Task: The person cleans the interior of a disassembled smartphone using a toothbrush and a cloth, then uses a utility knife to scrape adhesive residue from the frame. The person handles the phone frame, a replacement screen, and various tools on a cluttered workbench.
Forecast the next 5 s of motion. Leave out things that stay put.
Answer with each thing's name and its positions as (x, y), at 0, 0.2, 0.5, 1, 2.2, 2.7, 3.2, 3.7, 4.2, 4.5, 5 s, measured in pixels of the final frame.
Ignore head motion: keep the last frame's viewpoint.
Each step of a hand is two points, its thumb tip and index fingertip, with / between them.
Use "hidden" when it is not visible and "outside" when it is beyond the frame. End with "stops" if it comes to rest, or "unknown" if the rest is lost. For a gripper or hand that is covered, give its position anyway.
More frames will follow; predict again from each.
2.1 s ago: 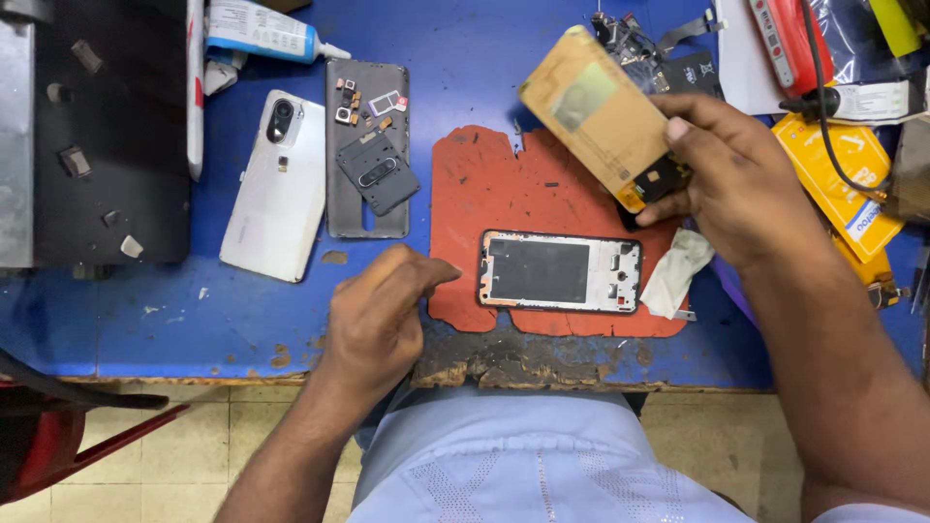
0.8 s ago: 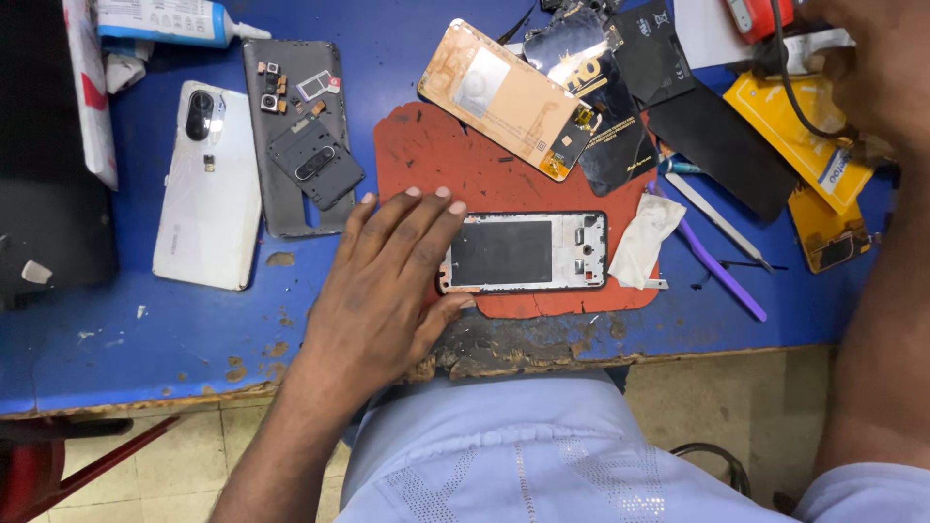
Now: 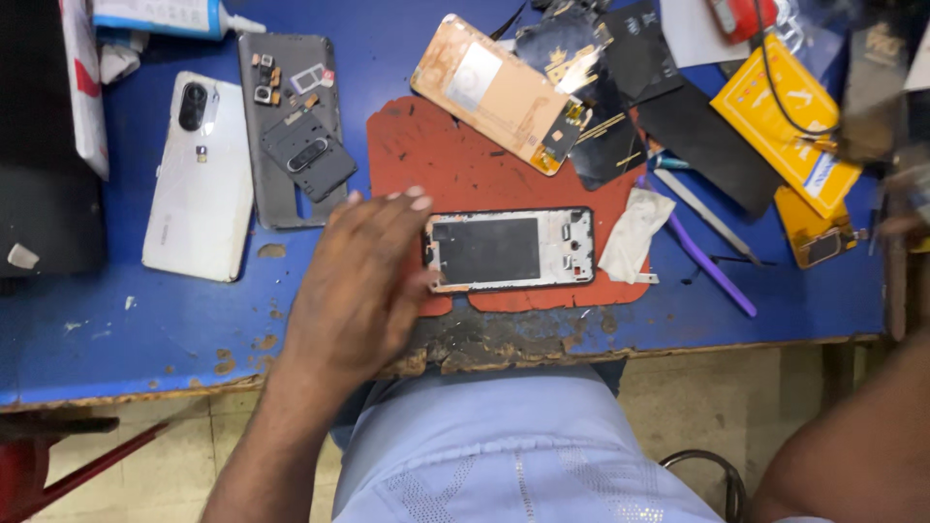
black and yellow glue tube: hidden (803, 227) (658, 293) (625, 335) (518, 356) (562, 329) (580, 300) (599, 249) (495, 257) stops
small black glue cap with pin: hidden hidden hidden (599, 423) hidden hidden (447, 310) hidden hidden hidden hidden
left hand: (427, 273)/(421, 201) (330, 270)/(355, 244) (299, 413)/(302, 403) (303, 375)/(307, 364) (529, 376)/(513, 335) (521, 374)/(503, 323) (456, 310)/(438, 314) (448, 328)/(436, 300) (451, 322)/(452, 294) (462, 321)/(452, 297) (466, 320)/(452, 298)
right hand: (886, 177)/(905, 136) (833, 237)/(830, 178) (703, 262)/(682, 246) (668, 288)/(622, 207) (543, 318)/(551, 292) (589, 322)/(559, 300) (603, 295)/(587, 270) (583, 260)/(599, 232) (505, 258)/(498, 225) stops

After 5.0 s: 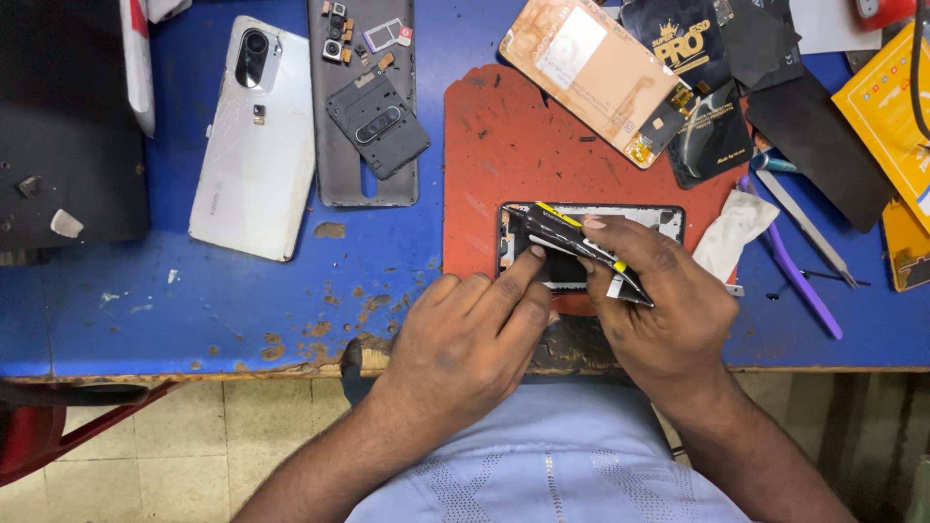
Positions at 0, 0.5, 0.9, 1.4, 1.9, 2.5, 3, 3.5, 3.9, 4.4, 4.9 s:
black and yellow glue tube: (584, 250) (586, 248) (588, 249) (594, 250) (603, 249) (631, 245) (613, 250) (622, 251) (631, 253) (641, 252) (662, 251)
right hand: (591, 252)/(599, 221) (596, 251)/(602, 219) (601, 254)/(606, 223) (604, 255)/(614, 221) (612, 256)/(625, 222) (633, 250)/(650, 221) (618, 258)/(632, 225) (624, 255)/(641, 226) (636, 255)/(651, 229) (646, 254)/(665, 228) (668, 252)/(686, 227)

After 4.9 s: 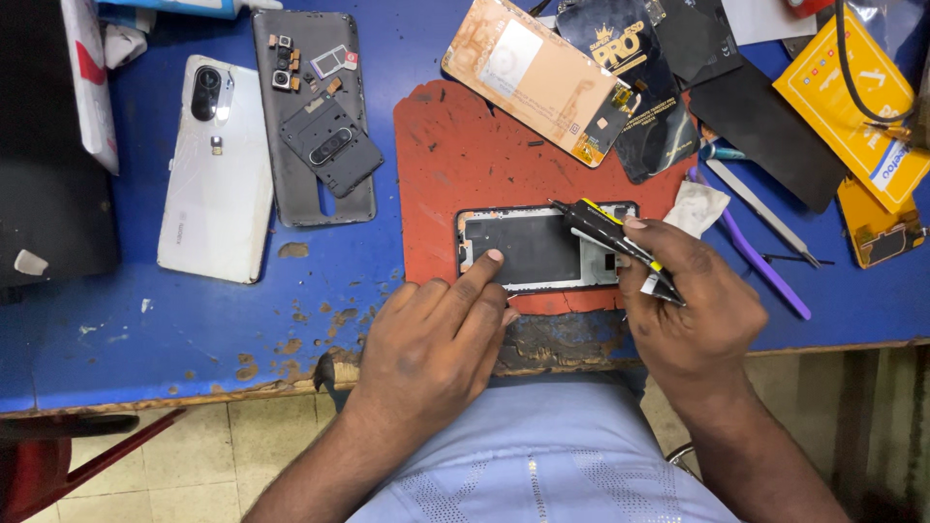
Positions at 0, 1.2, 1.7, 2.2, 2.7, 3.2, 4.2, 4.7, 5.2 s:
black and yellow glue tube: (622, 247) (627, 247) (623, 251) (627, 251) (643, 251) (669, 248) (659, 252) (677, 252) (698, 253)
right hand: (630, 248)/(640, 222) (635, 250)/(645, 223) (632, 253)/(639, 227) (635, 253)/(645, 227) (652, 253)/(661, 227) (678, 249)/(688, 229) (667, 252)/(680, 226) (680, 250)/(698, 233) (701, 251)/(719, 232)

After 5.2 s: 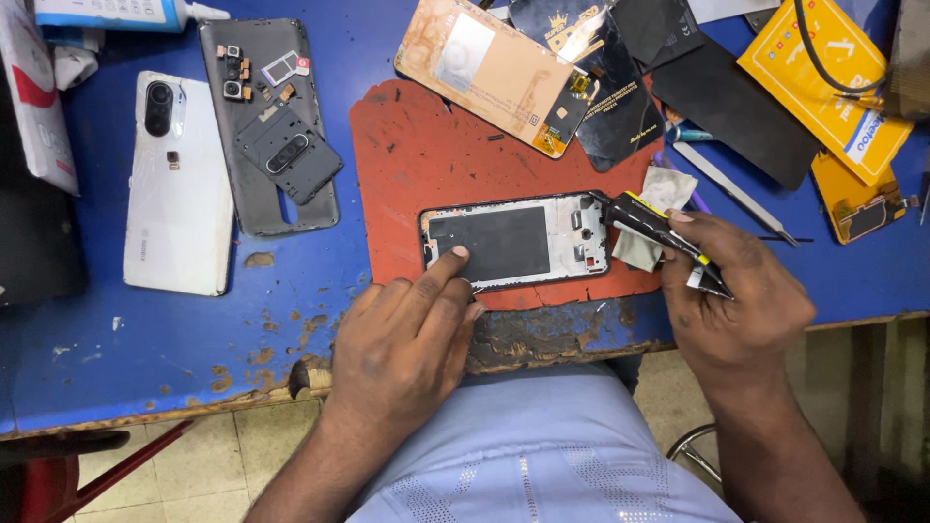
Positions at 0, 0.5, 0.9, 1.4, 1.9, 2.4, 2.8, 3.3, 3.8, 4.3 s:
black and yellow glue tube: (668, 240) (683, 243) (673, 243) (658, 254) (671, 275) (541, 251) (502, 249) (503, 254) (504, 264) (507, 274)
left hand: (472, 309)/(460, 285) (473, 309)/(461, 285) (474, 310)/(461, 284) (472, 310)/(461, 286) (472, 312)/(459, 288) (463, 327)/(448, 302) (446, 344)/(428, 319) stops
right hand: (672, 237)/(687, 217) (687, 239)/(702, 222) (681, 244)/(694, 221) (672, 268)/(685, 241) (685, 285)/(701, 257) (549, 253)/(554, 224) (512, 252)/(507, 221) (508, 259)/(505, 229) (510, 267)/(505, 238) (515, 276)/(506, 248)

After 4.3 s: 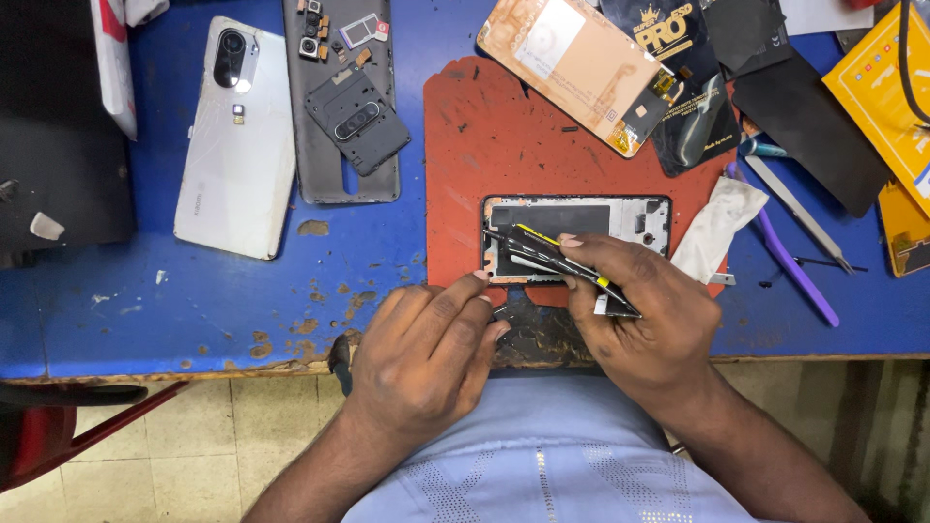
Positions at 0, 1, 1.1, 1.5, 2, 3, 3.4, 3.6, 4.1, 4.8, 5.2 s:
black and yellow glue tube: (570, 266) (566, 288) (566, 290) (564, 299) (574, 296) (586, 271) (589, 271) (595, 274) (583, 274) (601, 273) (611, 273)
left hand: (494, 326)/(484, 301) (488, 319)/(475, 298) (482, 313)/(464, 293) (489, 291)/(476, 272) (472, 272)/(470, 257) (474, 278)/(474, 253) (475, 278)/(474, 256) stops
right hand: (574, 269)/(577, 239) (579, 291)/(575, 265) (579, 293)/(573, 267) (577, 306)/(570, 277) (581, 308)/(574, 277) (596, 283)/(582, 248) (598, 284)/(585, 249) (604, 287)/(591, 251) (597, 288)/(583, 253) (613, 289)/(600, 249) (620, 288)/(608, 251)

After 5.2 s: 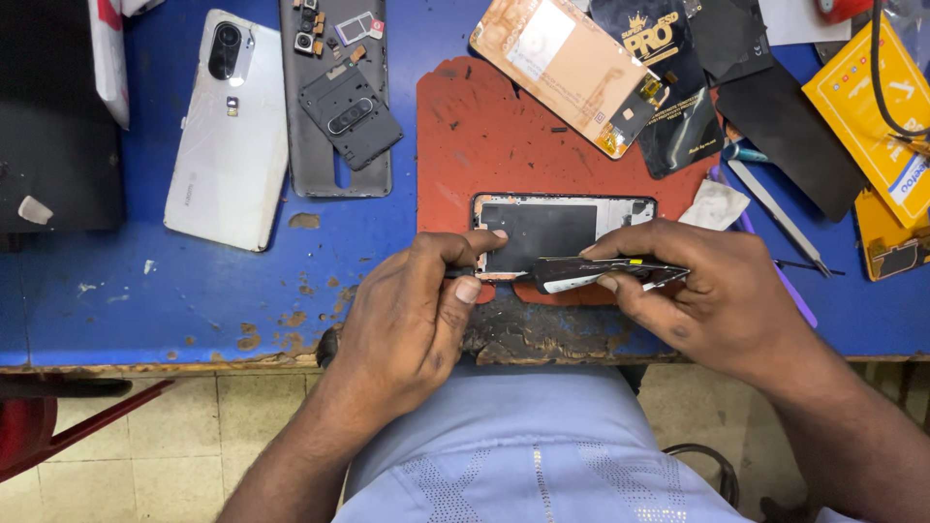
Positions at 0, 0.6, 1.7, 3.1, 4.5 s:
black and yellow glue tube: (606, 272) (597, 271) (607, 272) (645, 274) (723, 279)
right hand: (615, 287)/(603, 251) (608, 285)/(597, 249) (616, 285)/(604, 249) (652, 289)/(641, 251) (731, 298)/(722, 251)

